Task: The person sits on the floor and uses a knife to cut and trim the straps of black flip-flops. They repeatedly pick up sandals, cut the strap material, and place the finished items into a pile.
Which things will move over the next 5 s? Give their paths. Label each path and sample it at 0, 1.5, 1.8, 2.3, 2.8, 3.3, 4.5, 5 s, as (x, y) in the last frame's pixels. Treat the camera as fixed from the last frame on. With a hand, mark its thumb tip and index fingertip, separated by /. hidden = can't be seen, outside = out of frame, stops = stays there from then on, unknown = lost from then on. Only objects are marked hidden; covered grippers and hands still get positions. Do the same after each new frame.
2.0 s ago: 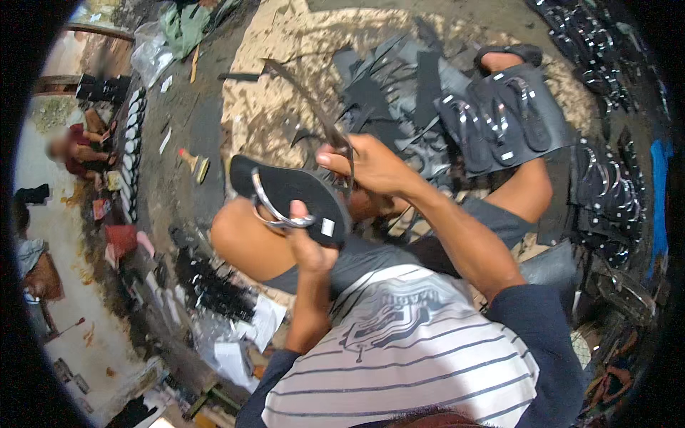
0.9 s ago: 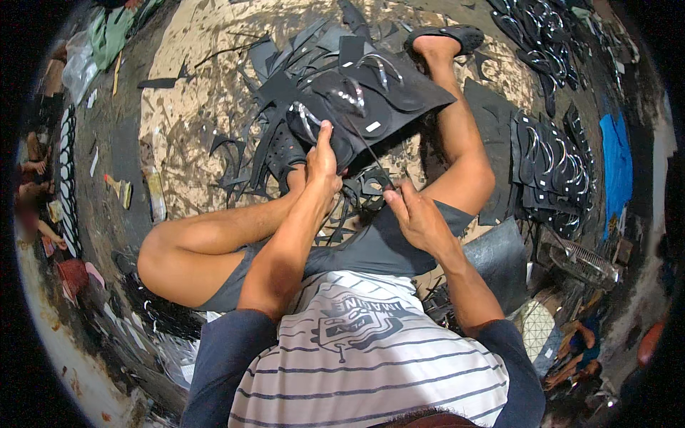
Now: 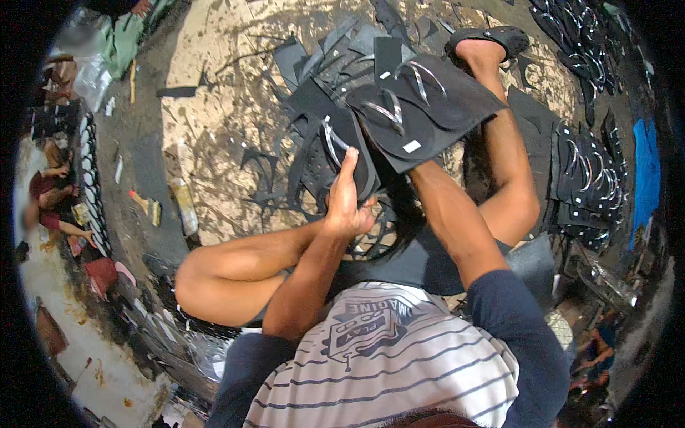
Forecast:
long knife with wooden handle: hidden (239, 283) (234, 304) (346, 225) (307, 228) (220, 236) (268, 255) (264, 291)
black flip-flop with silver straps: (345, 152) (253, 374) (262, 386) (199, 296) (228, 315) (234, 293) (250, 380) (272, 370)
black flip-flop with silver straps: (390, 123) (375, 128) stops
black flip-flop with silver straps: (430, 94) (410, 112) stops
dark gray rubber sheet: (437, 105) (422, 109) stops
left hand: (349, 148)/(363, 166) (264, 303)/(273, 286) (277, 313)/(286, 297) (226, 329)/(231, 271) (249, 268)/(263, 246) (263, 276)/(277, 250) (263, 307)/(281, 283) (308, 325)/(315, 288)
right hand: (359, 114)/(370, 110) (310, 272)/(283, 259) (310, 284)/(278, 277) (338, 236)/(325, 199) (362, 254)/(347, 230) (279, 235)/(258, 221) (329, 260)/(306, 248) (321, 279)/(286, 273)

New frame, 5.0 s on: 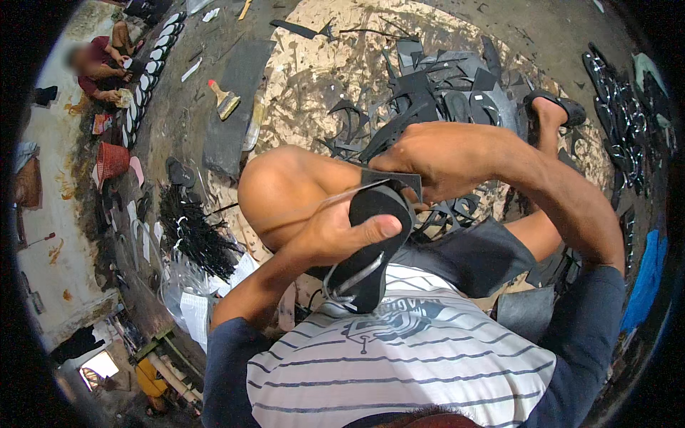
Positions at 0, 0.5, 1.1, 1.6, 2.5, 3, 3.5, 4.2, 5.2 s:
long knife with wooden handle: (348, 194) (433, 119) (493, 113) (428, 181) (613, 180) (558, 187) (468, 202) (324, 137) (403, 61)
black flip-flop with silver straps: (366, 246) (398, 216) (450, 59) (358, 117) (630, 123) hidden hidden hidden hidden
black flip-flop with silver straps: (458, 109) (458, 109) (458, 109) (458, 109) (458, 109) (465, 123) (414, 100) (323, 170) (383, 187)
black flip-flop with silver straps: (486, 109) (486, 109) (486, 109) (486, 109) (486, 109) (489, 125) (452, 81) (367, 123) hidden
dark gray rubber sheet: (497, 111) (497, 111) (497, 111) (497, 111) (497, 111) (498, 127) (478, 83) (404, 105) (499, 109)
left hand: (398, 227)/(397, 212) (415, 225)/(404, 182) (448, 150)/(425, 122) (368, 142)/(369, 137) (447, 133)/(444, 133) (459, 127)/(449, 120) (413, 93)/(408, 102) (323, 173)/(315, 159) (330, 184)/(354, 169)
right hand: (417, 197)/(381, 184) (424, 185)/(418, 171) (439, 146)/(439, 147) (422, 185)/(431, 167) (619, 165)/(607, 155) (541, 193)/(542, 184) (466, 212)/(474, 196) (379, 191)/(372, 166) (384, 118)/(390, 112)

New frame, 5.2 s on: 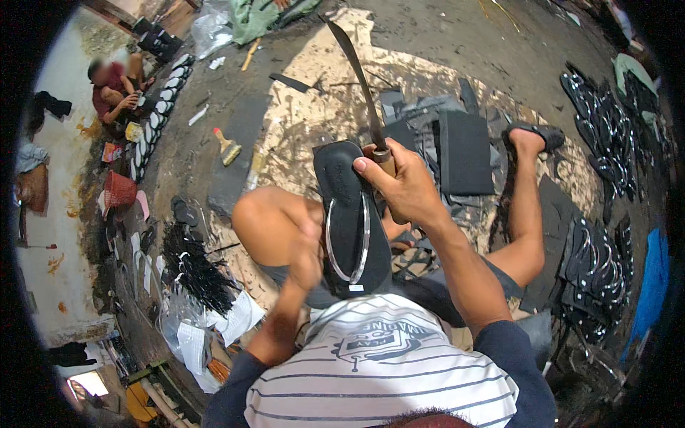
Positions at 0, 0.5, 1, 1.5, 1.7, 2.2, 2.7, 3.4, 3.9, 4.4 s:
long knife with wooden handle: (372, 116) (375, 222) (321, 229) (349, 234) (321, 246) (453, 193) (383, 199) (354, 201) (354, 134) (386, 260)
black flip-flop with silver straps: (351, 219) (330, 258) (334, 263) (340, 274) (343, 278) (382, 251) (324, 180) (323, 198) (341, 202) (329, 248)
left hand: (316, 220)/(338, 209) (324, 213)/(340, 220) (349, 244)/(358, 234) (353, 261)/(364, 248) (359, 266)/(368, 257) (285, 230)/(341, 229) (320, 174)/(337, 172) (328, 207)/(334, 201) (363, 227)/(357, 215) (307, 198)/(317, 195)
right hand: (357, 164)/(365, 159) (406, 245)/(399, 227) (384, 231)/(373, 212) (411, 239)/(395, 221) (395, 241)/(374, 224) (445, 208)/(417, 173) (403, 236)/(404, 212) (373, 224)/(369, 203) (346, 164)/(351, 162) (390, 267)/(391, 250)

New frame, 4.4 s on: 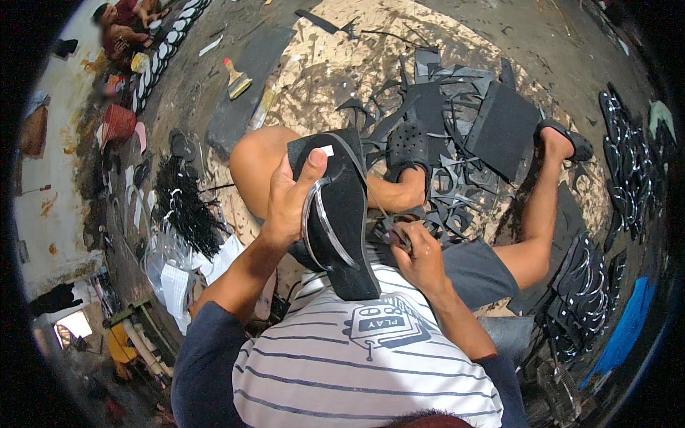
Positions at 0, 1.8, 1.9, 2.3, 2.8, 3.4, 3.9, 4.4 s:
long knife with wooden handle: (392, 230) (469, 130) (472, 135) (498, 145) (473, 165) (433, 155) (457, 142) (615, 225)
black flip-flop with silver straps: (337, 214) (350, 127) (350, 134) (355, 145) (379, 132) (387, 165) (379, 167) hidden
left hand: (318, 148)/(328, 146) (389, 142)/(386, 134) (394, 148)/(391, 139) (432, 166)/(429, 148) (392, 142)/(410, 122) (397, 167)/(417, 170) (399, 180)/(409, 173) (517, 171)/(503, 129)
right hand: (394, 238)/(398, 220) (422, 173)/(428, 156) (423, 174)/(428, 159) (442, 189)/(448, 179) (450, 210)/(463, 195) (454, 217)/(464, 191) (445, 176)/(434, 177) (606, 218)/(599, 208)

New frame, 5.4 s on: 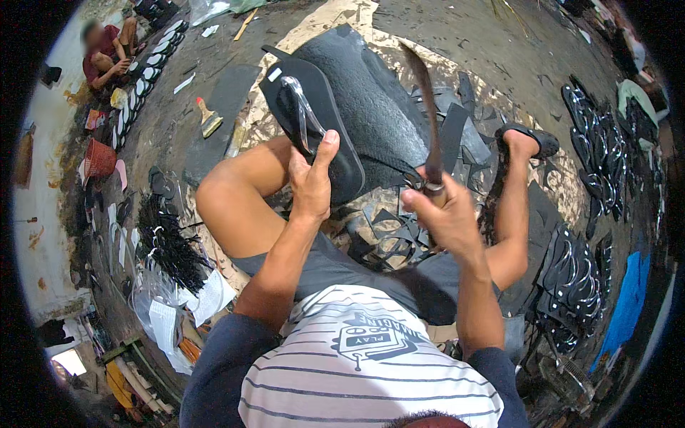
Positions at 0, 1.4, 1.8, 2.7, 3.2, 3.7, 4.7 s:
long knife with wooden handle: (432, 137) hidden (388, 110) (284, 177) (484, 104) (385, 202) (293, 114)
black flip-flop with silver straps: (312, 126) (314, 170) (337, 194) (322, 246) (346, 184) (303, 162) (308, 205)
left hand: (331, 138)/(321, 124) (336, 205)/(319, 174) (294, 172)/(310, 165) (316, 213)/(311, 194) (354, 196)/(368, 164) (303, 170)/(324, 159) (320, 245)/(324, 237)
right hand: (409, 195)/(416, 178) (313, 73)/(318, 65) (357, 173)/(362, 163) (352, 207)/(340, 184) (439, 134)/(430, 134) (401, 237)/(407, 221) (281, 123)/(285, 116)

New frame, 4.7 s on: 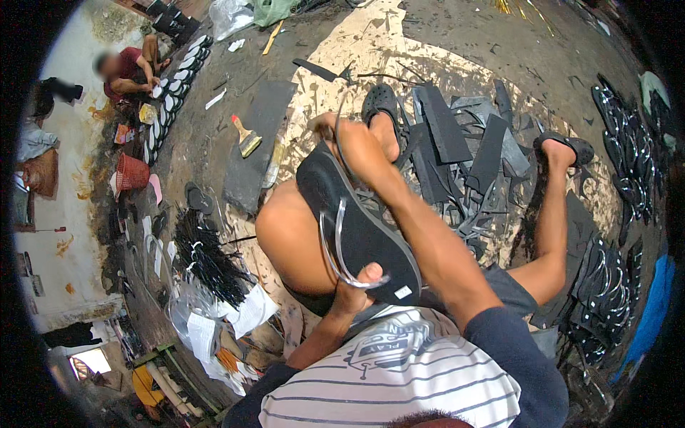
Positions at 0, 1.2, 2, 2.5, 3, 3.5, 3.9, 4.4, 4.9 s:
long knife with wooden handle: (337, 134) (346, 237) (426, 232) (408, 180) (507, 249) (550, 285) (550, 285) (550, 285) hidden
black flip-flop with silver straps: (356, 227) (370, 287) (341, 192) (364, 183) hidden hidden hidden hidden hidden
long rubber sheet of uncut flip-flops: (594, 284) (594, 284) (594, 284) (594, 284) (594, 284) (608, 287) (662, 215) (520, 150) (462, 144)
left hand: (369, 266)/(373, 258) (386, 262)/(386, 253) (356, 206)/(364, 176) (387, 206)/(392, 199) (393, 273)/(381, 258) (393, 273)/(374, 265) (412, 276)/(402, 265) (445, 173)/(464, 171) (400, 204)/(392, 198)
right hand: (327, 146)/(330, 138) (420, 247)/(404, 224) (428, 240)/(427, 204) (419, 218)/(413, 216) (577, 256)/(590, 256) (585, 284)/(574, 291) (660, 245)/(656, 243) (529, 218)/(517, 208) (441, 252)/(445, 222)

